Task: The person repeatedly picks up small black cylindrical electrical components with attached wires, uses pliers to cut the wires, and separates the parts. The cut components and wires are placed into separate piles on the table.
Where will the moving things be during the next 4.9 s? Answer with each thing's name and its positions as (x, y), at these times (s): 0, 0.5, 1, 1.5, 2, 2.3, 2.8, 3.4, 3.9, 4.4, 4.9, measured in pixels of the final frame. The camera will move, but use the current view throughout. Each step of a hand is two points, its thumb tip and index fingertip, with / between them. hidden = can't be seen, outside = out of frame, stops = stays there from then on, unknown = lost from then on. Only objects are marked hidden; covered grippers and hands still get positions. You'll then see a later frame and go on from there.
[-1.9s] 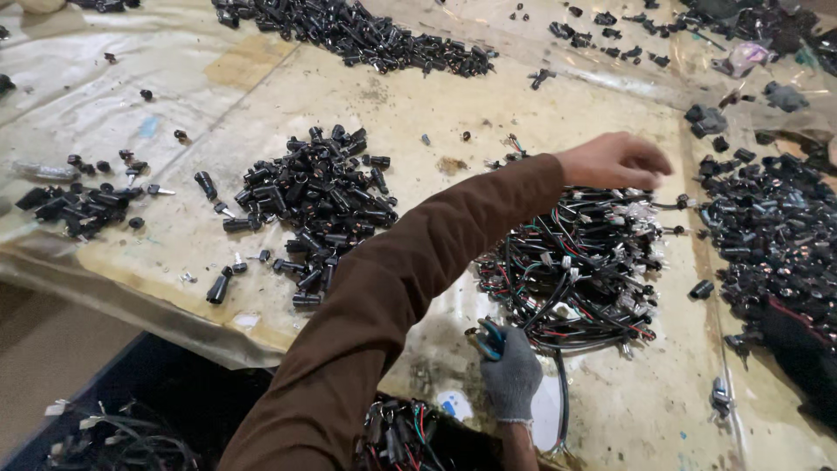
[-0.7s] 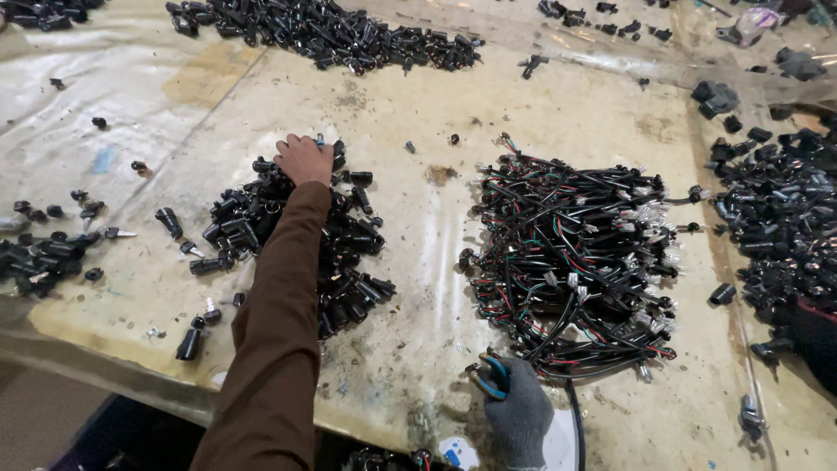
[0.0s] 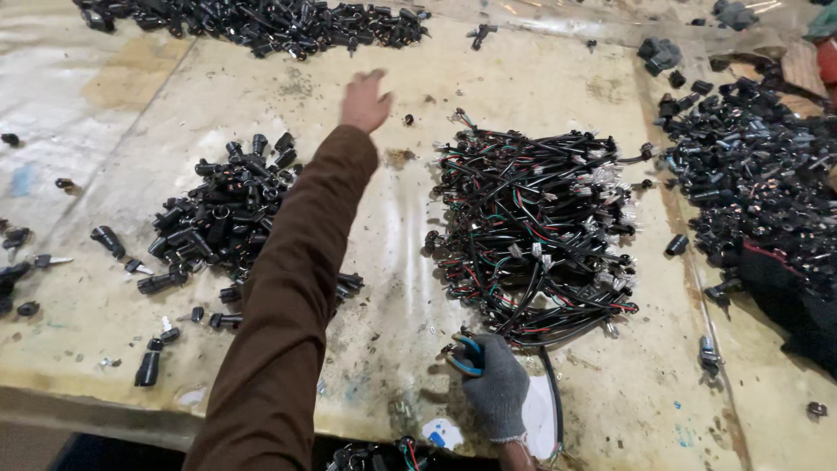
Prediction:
blue-handled pliers: (464, 355) (463, 358) (461, 359) (468, 355) (467, 355) (469, 360) (484, 377) (603, 398) (528, 397) (654, 353) (598, 333)
black cylindrical switch: hidden hidden hidden hidden hidden hidden (409, 291) (390, 342) stops
black cable with coloured wires: (557, 395) (557, 395) (557, 395) (557, 395) (557, 395) (557, 395) (557, 395) (567, 389) (493, 374) hidden hidden
left hand: (397, 89)/(388, 61) (309, 166)/(297, 160) (399, 168)/(394, 161) (468, 131)/(438, 89) (322, 202)/(299, 165) (355, 246)/(363, 209) (392, 295)/(404, 260) outside outside outside outside
right hand: (459, 355)/(472, 343) (462, 359)/(473, 345) (462, 359)/(471, 346) (469, 360)/(479, 341) (465, 357)/(475, 341) (468, 361)/(477, 346) (482, 376)/(497, 361) (571, 402)/(590, 409) (500, 399)/(512, 379) (606, 337)/(602, 334) (580, 329)/(579, 326)

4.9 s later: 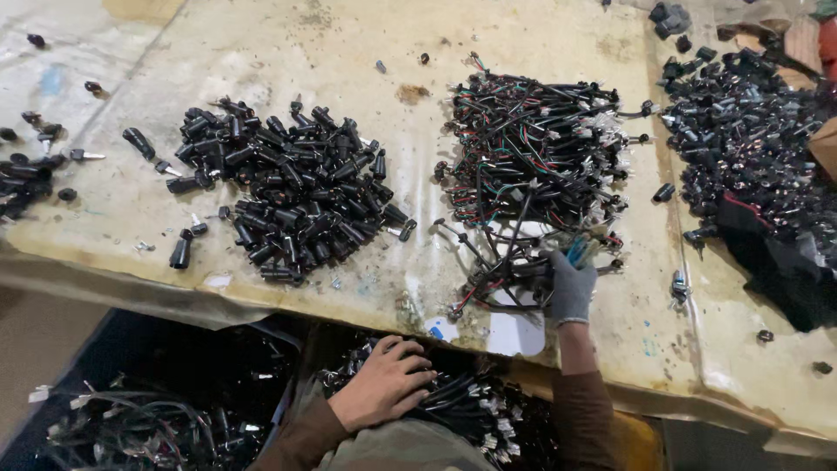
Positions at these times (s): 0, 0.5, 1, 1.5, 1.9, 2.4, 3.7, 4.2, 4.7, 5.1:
blue-handled pliers: (578, 250) (485, 299) (464, 325) (454, 306) (441, 305) (593, 333) (474, 401) (454, 385) (545, 376) (530, 397)
black cylindrical switch: (405, 230) (405, 230) (409, 251) (399, 250) (396, 292) (410, 328) (422, 384) (412, 383) (426, 408) (436, 413)
black cable with coloured wires: hidden hidden hidden hidden hidden (545, 266) (453, 328) (452, 319) (458, 340) (468, 341)
left hand: (424, 396)/(435, 374) (424, 323)/(435, 295) (400, 267)/(410, 240) (408, 256)/(398, 241) (383, 275)/(411, 283) (413, 315)/(422, 328) (441, 413)/(436, 397) (434, 416)/(427, 392) (452, 435)/(457, 403) (462, 450)/(467, 419)
right hand: (564, 246)/(563, 245) (479, 300)/(492, 287) (467, 322)/(470, 303) (442, 310)/(455, 299) (450, 316)/(450, 300) (521, 305)/(531, 305) (454, 404)/(457, 380) (433, 388)/(433, 373) (516, 390)/(513, 388) (515, 396)/(497, 409)

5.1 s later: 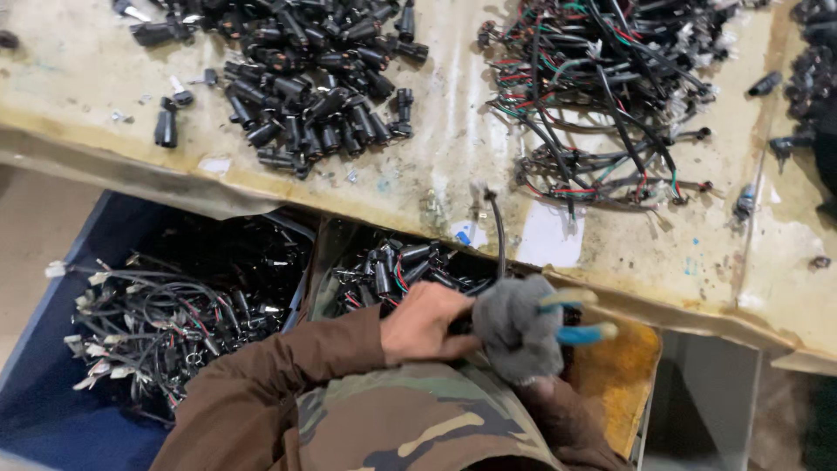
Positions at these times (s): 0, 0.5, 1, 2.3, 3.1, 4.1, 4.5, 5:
blue-handled pliers: (573, 319) (524, 174) (518, 222) (505, 264) (515, 332) (620, 374) (566, 126) (485, 114)
black cylindrical switch: (404, 105) (404, 105) hidden (444, 261) (453, 323) (475, 345) (381, 359) hidden
black cable with coloured wires: hidden hidden hidden (475, 203) (459, 235) (485, 262) (412, 289) hidden
left hand: (479, 346)/(486, 317) (422, 324)/(445, 299) (418, 97)/(403, 74) (457, 285)/(452, 258) (456, 350)/(453, 323) (488, 361)/(493, 328) (403, 371)/(436, 357) (397, 219)/(415, 192)
right hand: (558, 319)/(529, 323) (523, 174)/(537, 157) (507, 212)/(510, 203) (466, 256)/(478, 243) (489, 341)/(483, 321) (579, 371)/(555, 370) (526, 138)/(539, 152) (478, 123)/(501, 117)

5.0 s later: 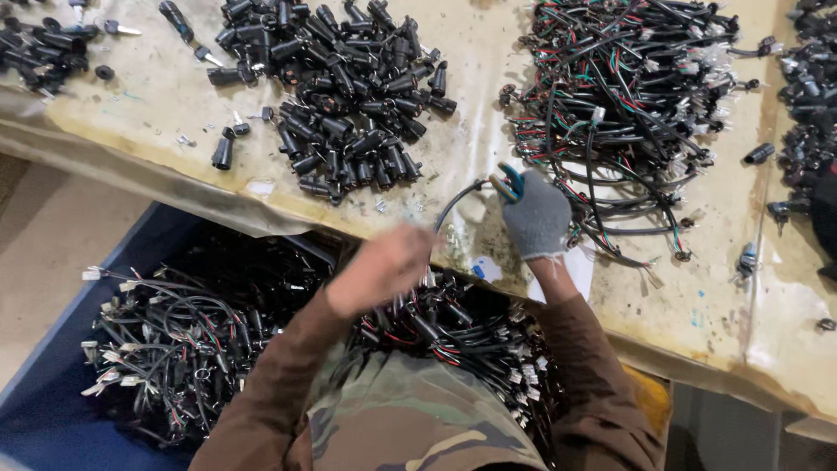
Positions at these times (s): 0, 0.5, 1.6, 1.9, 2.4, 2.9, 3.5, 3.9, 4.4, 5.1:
blue-handled pliers: (506, 183) (515, 177) (507, 193) (475, 204) (490, 234) (504, 238) (521, 278) (609, 337) (586, 223) (618, 250)
black cable with white connector: (454, 201) (445, 202) (504, 212) (580, 185) (580, 185) (580, 185) (580, 185) (580, 185) hidden hidden
black cylindrical switch: hidden hidden hidden hidden (431, 116) (449, 255) (465, 285) (479, 349) (403, 341) hidden
black cable with coloured wires: hidden hidden hidden hidden hidden hidden (449, 233) (485, 277) (428, 367) hidden
left hand: (421, 266)/(440, 244) (411, 183)/(422, 158) (410, 181)/(421, 157) (411, 185)/(424, 160) (435, 137)/(443, 116) (456, 250)/(466, 252) (468, 306)/(458, 281) (489, 374)/(495, 345) (428, 363)/(449, 354) (418, 181)/(404, 161)
right hand: (500, 191)/(520, 187) (501, 177)/(521, 192) (490, 202)/(493, 201) (471, 202)/(479, 193) (491, 243)/(495, 225) (495, 241)/(501, 233) (473, 276)/(484, 269) (599, 362)/(564, 356) (558, 214)/(555, 225) (563, 213)/(578, 213)

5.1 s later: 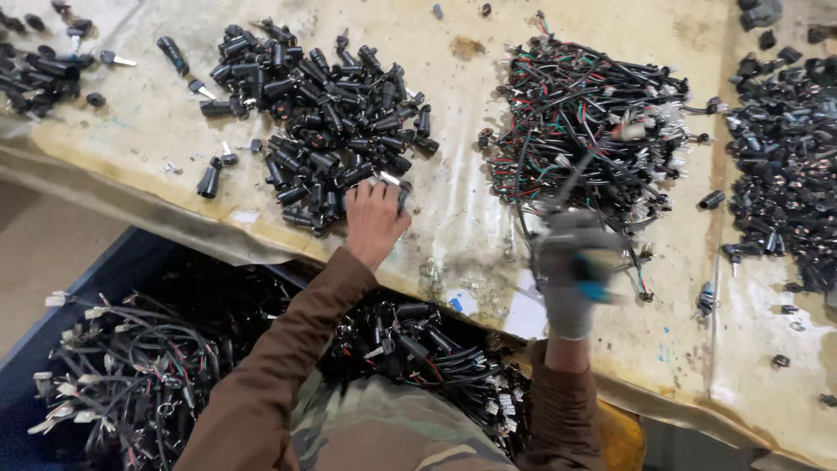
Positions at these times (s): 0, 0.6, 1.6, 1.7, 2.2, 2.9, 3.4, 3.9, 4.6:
blue-handled pliers: (595, 276) (473, 252) (469, 311) (448, 313) (456, 304) (518, 317) (559, 346) (497, 316) (576, 366)
black cylindrical switch: (399, 194) (428, 261) (420, 288) (416, 280) (428, 284) (444, 292) (452, 321) (444, 322) (459, 377)
black cable with coloured wires: hidden hidden (448, 243) (422, 249) (400, 247) (484, 251) (497, 246) (417, 273) (479, 307)
left hand: (410, 209)/(397, 190) (413, 259)/(430, 242) (415, 269)/(424, 280) (412, 268)/(420, 279) (426, 278)/(435, 281) (452, 313)/(459, 273) (460, 346)/(471, 313) (448, 344)/(447, 321) (474, 397)/(481, 372)
right hand: (545, 241)/(558, 241) (467, 256)/(475, 248) (450, 301)/(460, 288) (434, 315)/(444, 298) (433, 308)/(437, 307) (483, 302)/(491, 294) (499, 322)/(509, 310) (452, 321)/(462, 308) (567, 363)/(534, 373)

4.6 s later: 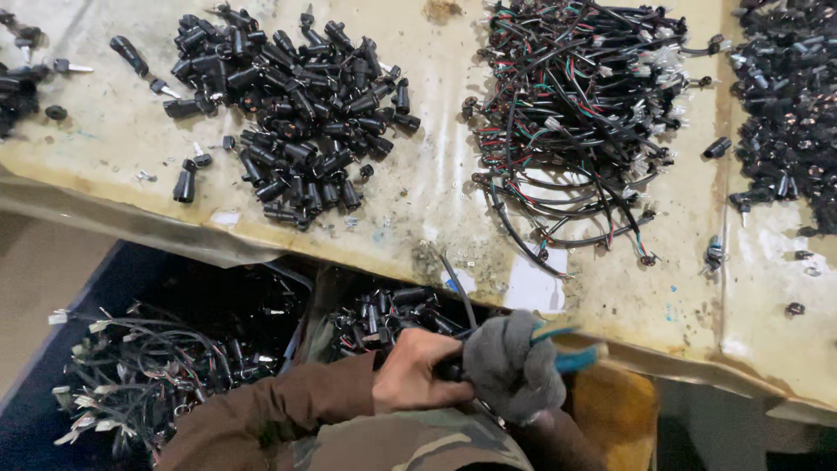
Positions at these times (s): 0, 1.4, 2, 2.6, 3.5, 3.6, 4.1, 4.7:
blue-handled pliers: (566, 349) (490, 257) (739, 258) (457, 257) (484, 264) (482, 262) (485, 256) (483, 268)
small round black cap: (366, 171) hidden (99, 153) (108, 161) stops
black cylindrical switch: (184, 184) (184, 184) (184, 184) (222, 180) (273, 216) (159, 164) (76, 137) (76, 137)
left hand: (467, 388)/(473, 361) (373, 185)/(375, 172) (123, 164)/(90, 152) (255, 179)/(220, 168) (308, 213)/(294, 199) (204, 158)/(181, 150) (299, 141)/(296, 125) (389, 209)/(411, 195)
right hand: (555, 348)/(524, 360) (483, 254)/(486, 244) (689, 212)/(693, 216) (467, 262)/(460, 243) (472, 263)/(483, 249) (469, 262)/(485, 249) (474, 260)/(487, 245) (475, 263)/(485, 252)

